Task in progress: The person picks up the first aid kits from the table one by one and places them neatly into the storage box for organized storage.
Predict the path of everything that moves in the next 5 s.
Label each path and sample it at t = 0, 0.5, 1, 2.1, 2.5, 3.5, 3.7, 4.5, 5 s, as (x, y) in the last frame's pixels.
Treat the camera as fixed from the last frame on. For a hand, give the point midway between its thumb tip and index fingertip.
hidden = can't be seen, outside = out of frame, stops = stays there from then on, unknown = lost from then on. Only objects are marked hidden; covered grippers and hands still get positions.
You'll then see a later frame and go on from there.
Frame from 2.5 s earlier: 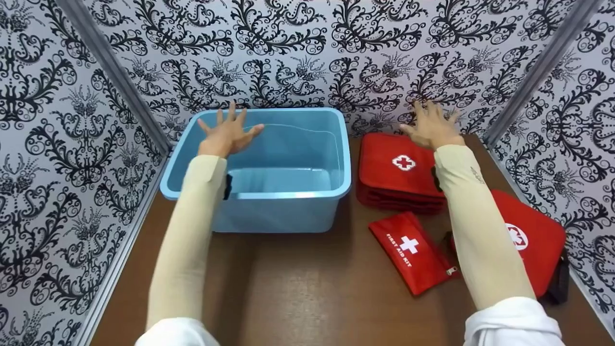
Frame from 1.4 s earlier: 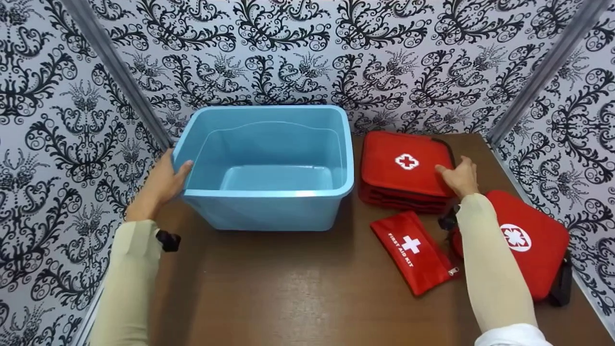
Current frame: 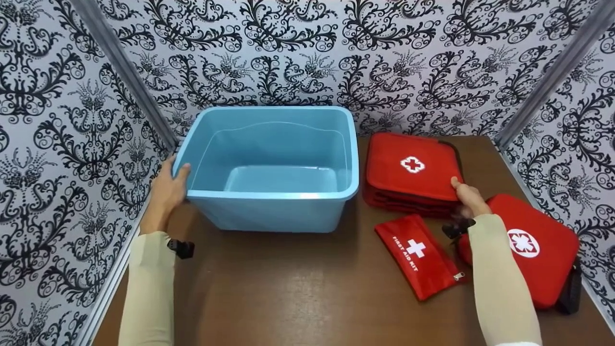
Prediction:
boxy red fabric first aid bag: (412, 172) (411, 172) (412, 171) (406, 171) (411, 171) (430, 139) (430, 133) (428, 112) (394, 110)

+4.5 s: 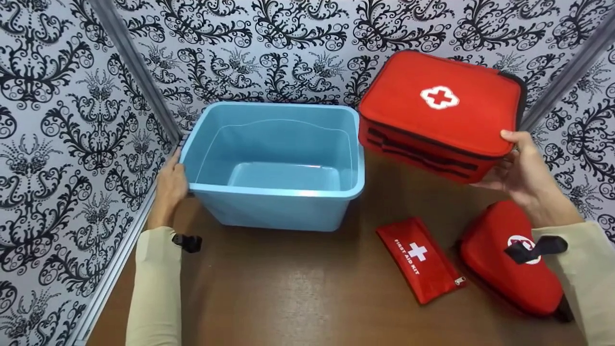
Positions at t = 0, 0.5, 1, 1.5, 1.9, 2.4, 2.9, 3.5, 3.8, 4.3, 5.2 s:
boxy red fabric first aid bag: (439, 113) (407, 110) (381, 109) (356, 115) (331, 117) (310, 127) (297, 135) (288, 143) (287, 145) (281, 151) (265, 155)
right hand: (493, 140) (461, 136) (432, 136) (410, 138) (387, 138) (363, 139) (343, 138) (326, 140) (325, 140) (315, 144) (289, 148)

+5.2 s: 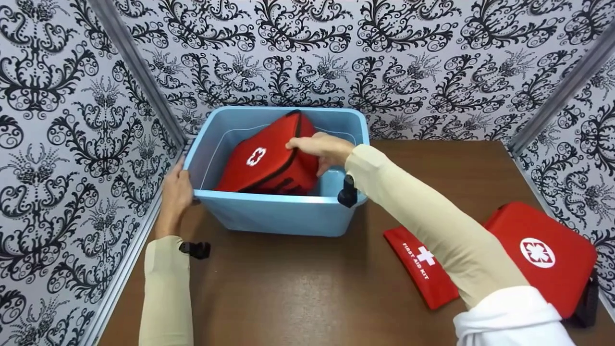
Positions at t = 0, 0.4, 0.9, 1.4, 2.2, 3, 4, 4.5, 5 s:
boxy red fabric first aid bag: (270, 160) (270, 161) (266, 162) (266, 163) (265, 169) (266, 175) stops
right hand: (294, 153) (292, 156) (285, 155) (289, 156) (298, 177) (303, 190) (296, 145) (319, 142) (345, 151)

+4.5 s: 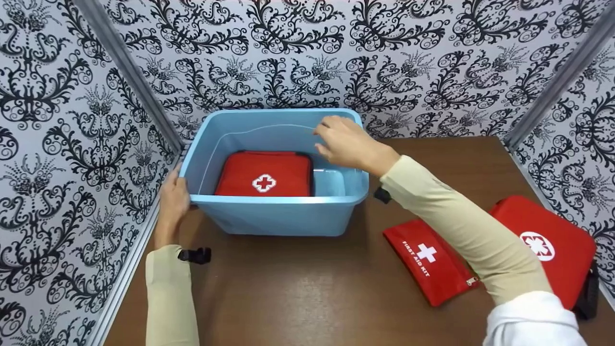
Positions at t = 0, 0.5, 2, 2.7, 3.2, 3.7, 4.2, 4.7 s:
right hand: (315, 143) (342, 151) (454, 181) (514, 205) (547, 226) (574, 242) (593, 253) unknown

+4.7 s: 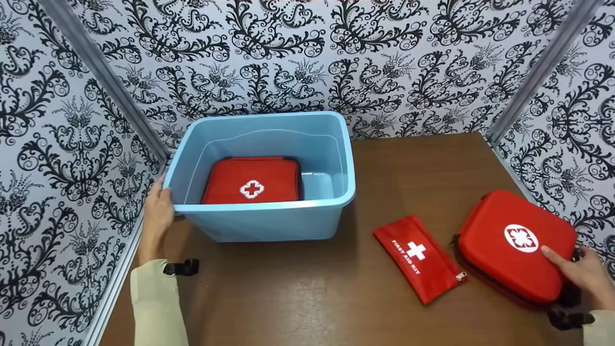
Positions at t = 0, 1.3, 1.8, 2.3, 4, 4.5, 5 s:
red hard-shell first aid case with black handle: hidden (514, 246) (515, 248) (515, 249) hidden (488, 187) (475, 171)

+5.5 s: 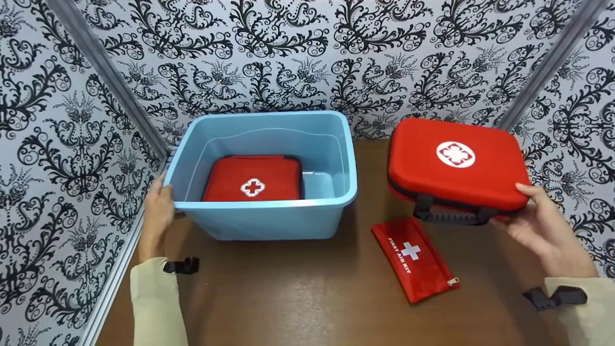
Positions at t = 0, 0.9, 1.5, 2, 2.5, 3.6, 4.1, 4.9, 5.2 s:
red hard-shell first aid case with black handle: (456, 166) (423, 146) (384, 142) (357, 137) (331, 136) (286, 145) (265, 153) (250, 157) (241, 156)
right hand: (512, 186) (481, 166) (436, 163) (408, 153) (377, 147) (320, 145) (291, 148) (272, 152) (264, 153)

